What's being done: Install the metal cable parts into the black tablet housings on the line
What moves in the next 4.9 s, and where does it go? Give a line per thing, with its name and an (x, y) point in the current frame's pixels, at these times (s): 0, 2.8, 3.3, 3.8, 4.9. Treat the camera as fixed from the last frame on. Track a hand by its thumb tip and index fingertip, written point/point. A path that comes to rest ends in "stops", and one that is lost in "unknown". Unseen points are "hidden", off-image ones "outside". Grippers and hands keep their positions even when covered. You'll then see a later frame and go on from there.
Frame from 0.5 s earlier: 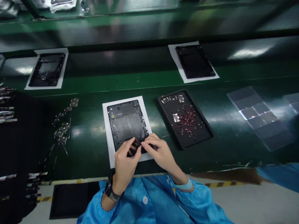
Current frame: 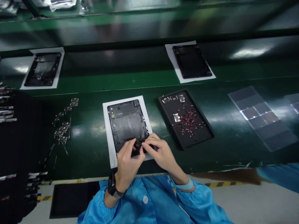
small metal board with flex cable: (137, 144) (85, 73) stops
small metal board with flex cable: hidden outside hidden hidden (129, 138)
left hand: (138, 147)/(139, 139) outside (39, 129)/(49, 125) unknown

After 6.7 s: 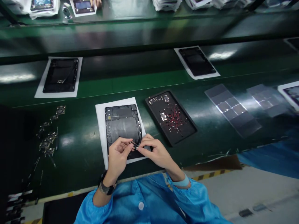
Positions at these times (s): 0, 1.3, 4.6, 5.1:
black tablet housing on white sheet: (197, 61) (197, 61) hidden (121, 131)
small metal board with flex cable: (135, 145) (133, 142) (54, 90) (54, 90)
left hand: (134, 143)/(132, 140) (134, 144)/(132, 139) outside unknown
right hand: (136, 147)/(138, 153) (137, 141)/(138, 149) unknown

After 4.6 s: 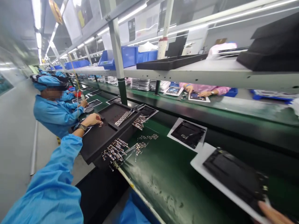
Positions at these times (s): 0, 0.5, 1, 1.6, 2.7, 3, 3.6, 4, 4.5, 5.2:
small metal board with flex cable: (101, 121) hidden hidden (194, 188) (207, 204) (208, 205) (208, 204) (209, 204) (208, 202) (206, 200)

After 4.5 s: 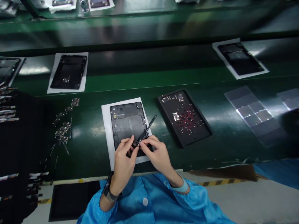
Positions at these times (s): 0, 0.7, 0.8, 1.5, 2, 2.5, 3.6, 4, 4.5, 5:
black tablet housing on white sheet: (128, 126) (128, 126) (128, 126) (128, 126) (131, 131) (119, 86) (105, 67) hidden hidden hidden
black tablet housing on white sheet: (128, 126) (128, 126) (128, 126) (128, 126) (131, 131) (120, 86) (85, 57) stops
small metal board with flex cable: (136, 143) (135, 141) (135, 141) (136, 140) (92, 73) stops
small metal board with flex cable: hidden hidden hidden hidden hidden hidden (57, 140) (64, 126) (66, 113) (121, 122)
left hand: (137, 146)/(136, 136) (136, 145)/(134, 136) (135, 145)/(134, 137) (137, 144)/(135, 137) (117, 113)/(117, 107) (123, 57)/(120, 57) (58, 144)/(59, 142) (68, 126)/(65, 125) (69, 113)/(66, 111) (120, 121)/(117, 119)
right hand: (141, 142)/(139, 147) (141, 143)/(139, 147) (141, 143)/(139, 147) (142, 142)/(140, 147) (144, 138)/(138, 132) (190, 135)/(185, 134) unknown

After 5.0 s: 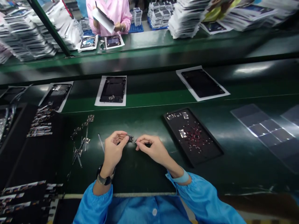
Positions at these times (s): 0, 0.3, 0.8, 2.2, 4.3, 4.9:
black tablet housing on white sheet: (202, 83) (202, 83) (202, 83) (202, 83) (168, 84) (141, 116)
small metal board with flex cable: (130, 138) (133, 140) (135, 139) (136, 138) (108, 156) (77, 147)
left hand: (130, 137)/(127, 135) (133, 138)/(130, 136) (134, 139)/(130, 137) (136, 142)/(137, 141) (111, 158)/(109, 151) (79, 145)/(80, 141)
right hand: (137, 143)/(136, 144) (138, 142)/(137, 144) (139, 140)/(138, 143) (138, 137)/(137, 143) (181, 87)/(186, 86) (152, 122)/(154, 124)

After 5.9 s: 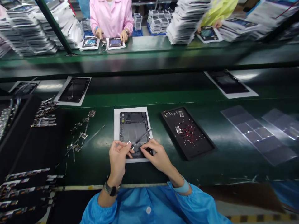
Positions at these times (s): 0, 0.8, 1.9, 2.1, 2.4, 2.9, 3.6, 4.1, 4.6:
small metal board with flex cable: (131, 146) (139, 150) (141, 150) (141, 150) (142, 151) (142, 152) (142, 152) (142, 148) (143, 148)
left hand: (132, 142)/(123, 144) (137, 146)/(135, 145) (137, 149)/(139, 148) (138, 149)/(141, 149) (138, 150)/(140, 149) (139, 150)/(140, 150) (140, 150)/(139, 149) (143, 151)/(144, 142) (143, 151)/(144, 142)
right hand: (142, 148)/(140, 150) (143, 148)/(141, 152) (143, 151)/(143, 155) (143, 152)/(143, 155) (144, 152)/(144, 155) (144, 154)/(145, 156) (144, 154)/(145, 156) (145, 150)/(145, 154) (146, 147)/(146, 156)

